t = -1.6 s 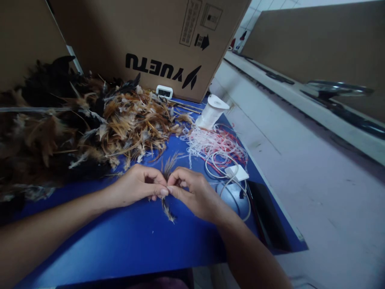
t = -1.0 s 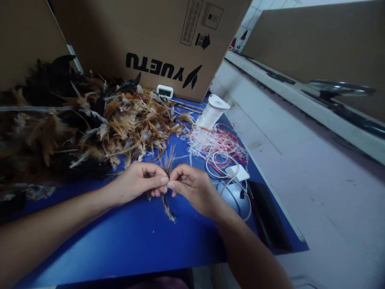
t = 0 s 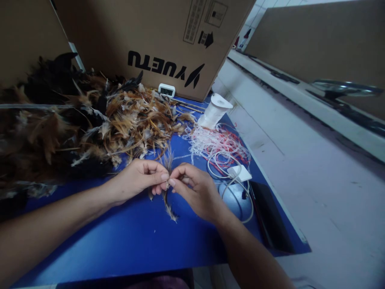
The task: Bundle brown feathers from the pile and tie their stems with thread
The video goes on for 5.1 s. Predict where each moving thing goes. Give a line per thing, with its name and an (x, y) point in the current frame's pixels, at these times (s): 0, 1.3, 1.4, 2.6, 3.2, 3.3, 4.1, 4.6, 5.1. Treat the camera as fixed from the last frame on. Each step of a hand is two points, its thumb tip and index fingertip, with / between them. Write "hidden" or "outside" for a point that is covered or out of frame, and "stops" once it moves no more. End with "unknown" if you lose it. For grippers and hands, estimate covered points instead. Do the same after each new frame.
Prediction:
tied bundle of brown feathers: (168, 173) (170, 174) (170, 177) (163, 187) (165, 187) (165, 187) (166, 189) (167, 190) (168, 191)
left hand: (171, 175)/(167, 185) (171, 175)/(167, 182) (171, 174)/(168, 181) (167, 173)/(167, 175) (167, 174)/(167, 176) (167, 175)/(168, 177) (166, 177)/(166, 181) stops
right hand: (170, 180)/(171, 182) (171, 180)/(179, 175) (170, 180)/(181, 174) (168, 177)/(170, 177) (168, 177)/(170, 182) (168, 177)/(171, 182) (169, 179)/(172, 182) stops

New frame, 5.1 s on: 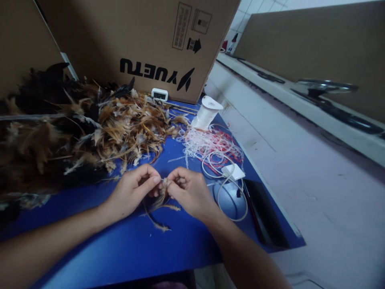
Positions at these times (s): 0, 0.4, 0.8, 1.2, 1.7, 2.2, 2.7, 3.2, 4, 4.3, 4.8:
tied bundle of brown feathers: (161, 194) (164, 194) (166, 195) (165, 195) (161, 195) (160, 182) hidden outside outside outside hidden
curved orange-brown feather: (169, 206) (169, 206) (169, 206) (169, 206) (169, 206) (169, 206) (169, 206) (169, 206) (169, 206) (169, 206) (179, 193)
left hand: (161, 178)/(160, 184) (161, 178)/(159, 184) (159, 174)/(158, 182) (159, 173)/(158, 180) (160, 178)/(162, 168) (152, 169)/(149, 169) outside outside unknown
right hand: (168, 183)/(168, 186) (172, 183)/(169, 186) (176, 181)/(171, 186) (175, 180)/(171, 184) (173, 181)/(169, 184) (177, 169)/(176, 171) (169, 175)/(169, 177) (165, 181)/(163, 184) (172, 203)/(171, 197) (177, 224)/(176, 217) (178, 185)/(176, 189)

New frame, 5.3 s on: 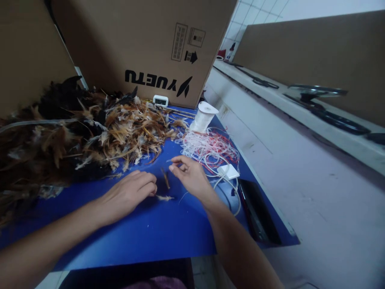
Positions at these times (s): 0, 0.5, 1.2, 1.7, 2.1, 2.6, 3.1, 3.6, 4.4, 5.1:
long curved dark brown feather: (159, 197) hidden hidden (147, 183) (146, 171) (153, 158) (155, 159) (154, 159) (162, 157) (162, 159)
curved orange-brown feather: (166, 178) (169, 164) (173, 146) (174, 144) (176, 147) (171, 148) (168, 152) (157, 155) hidden hidden
left hand: (152, 192)/(153, 198) (145, 185)/(151, 183) (143, 188)/(138, 193) (142, 178)/(145, 184) (140, 173)/(138, 180) (151, 163)/(150, 161) (152, 163)/(150, 166) (154, 167)/(148, 165) (158, 173)/(156, 180) (155, 171)/(153, 173)
right hand: (171, 168)/(170, 167) (160, 189)/(164, 204) (179, 160)/(174, 161) (177, 161)/(173, 162) (168, 162)/(168, 165) (161, 158)/(162, 162) (158, 165)/(161, 170) (153, 168)/(154, 171) (159, 164)/(160, 169) (156, 167)/(158, 170)

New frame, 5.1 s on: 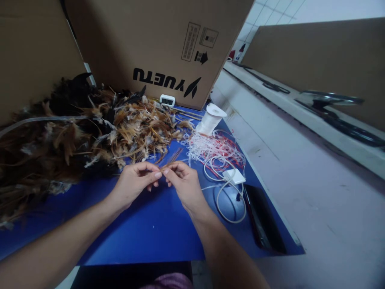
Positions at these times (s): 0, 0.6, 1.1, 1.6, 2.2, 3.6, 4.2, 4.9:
long curved dark brown feather: (170, 161) (171, 163) (171, 164) (161, 158) (158, 157) (169, 167) (169, 165) (166, 163)
short brown feather: (171, 181) (171, 181) (171, 181) (171, 181) (172, 161) (174, 167) hidden hidden
left hand: (164, 174)/(161, 175) (165, 175)/(162, 177) (166, 176)/(163, 177) (161, 170)/(160, 175) (160, 168)/(158, 170) (157, 174)/(163, 171) (156, 172)/(162, 171) (155, 169)/(156, 169)
right hand: (164, 169)/(166, 172) (165, 170)/(166, 172) (164, 170)/(167, 173) (171, 172)/(170, 172) (174, 171)/(174, 175) (164, 170)/(169, 168) (165, 171)/(171, 171) (165, 170)/(168, 172)

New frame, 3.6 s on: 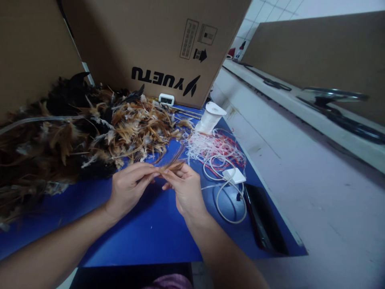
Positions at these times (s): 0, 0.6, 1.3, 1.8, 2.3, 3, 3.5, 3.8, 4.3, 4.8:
long curved dark brown feather: (167, 166) (166, 164) (164, 163) (160, 161) (144, 149) (144, 150) (146, 150) (147, 150) (148, 149) (155, 158)
brown feather with pale fluffy base: hidden hidden hidden hidden hidden hidden (172, 153) (171, 157) (177, 152) (169, 167)
left hand: (155, 174)/(161, 171) (154, 172)/(160, 171) (152, 169)/(154, 169) (152, 166)/(153, 171) (144, 157)/(142, 161) (143, 161)/(141, 169) (146, 162)/(144, 169) (146, 161)/(144, 168) (149, 162)/(146, 169) (152, 165)/(150, 172)
right hand: (162, 169)/(167, 167) (163, 171)/(169, 171) (163, 169)/(166, 172) (147, 192)/(154, 191) (165, 173)/(164, 174) (163, 150)/(163, 150) (172, 150)/(174, 152) (172, 152)/(173, 151) (177, 151)/(178, 150) (171, 165)/(170, 168)

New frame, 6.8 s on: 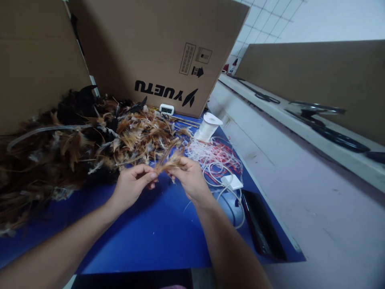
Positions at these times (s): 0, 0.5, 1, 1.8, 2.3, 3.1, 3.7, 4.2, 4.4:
long curved dark brown feather: (162, 164) (164, 166) (164, 166) (163, 162) (156, 158) (153, 154) (155, 157) (157, 160) (158, 160)
brown feather with pale fluffy base: (173, 165) (173, 171) (173, 171) (173, 169) (170, 171) (169, 164) (179, 161) (169, 168) (170, 177)
left hand: (156, 173)/(156, 179) (156, 174)/(155, 180) (156, 174)/(155, 180) (155, 172)/(154, 178) (151, 169)/(151, 173) (152, 168)/(150, 172) (153, 168)/(152, 172) (155, 171)/(155, 176) (156, 172)/(156, 176)
right hand: (165, 166)/(166, 166) (162, 169)/(166, 169) (160, 171)/(167, 172) (167, 165)/(168, 163) (172, 180)/(174, 180) (170, 173)/(175, 165) (173, 167)/(175, 160) (171, 168)/(175, 164) (164, 170)/(163, 167)

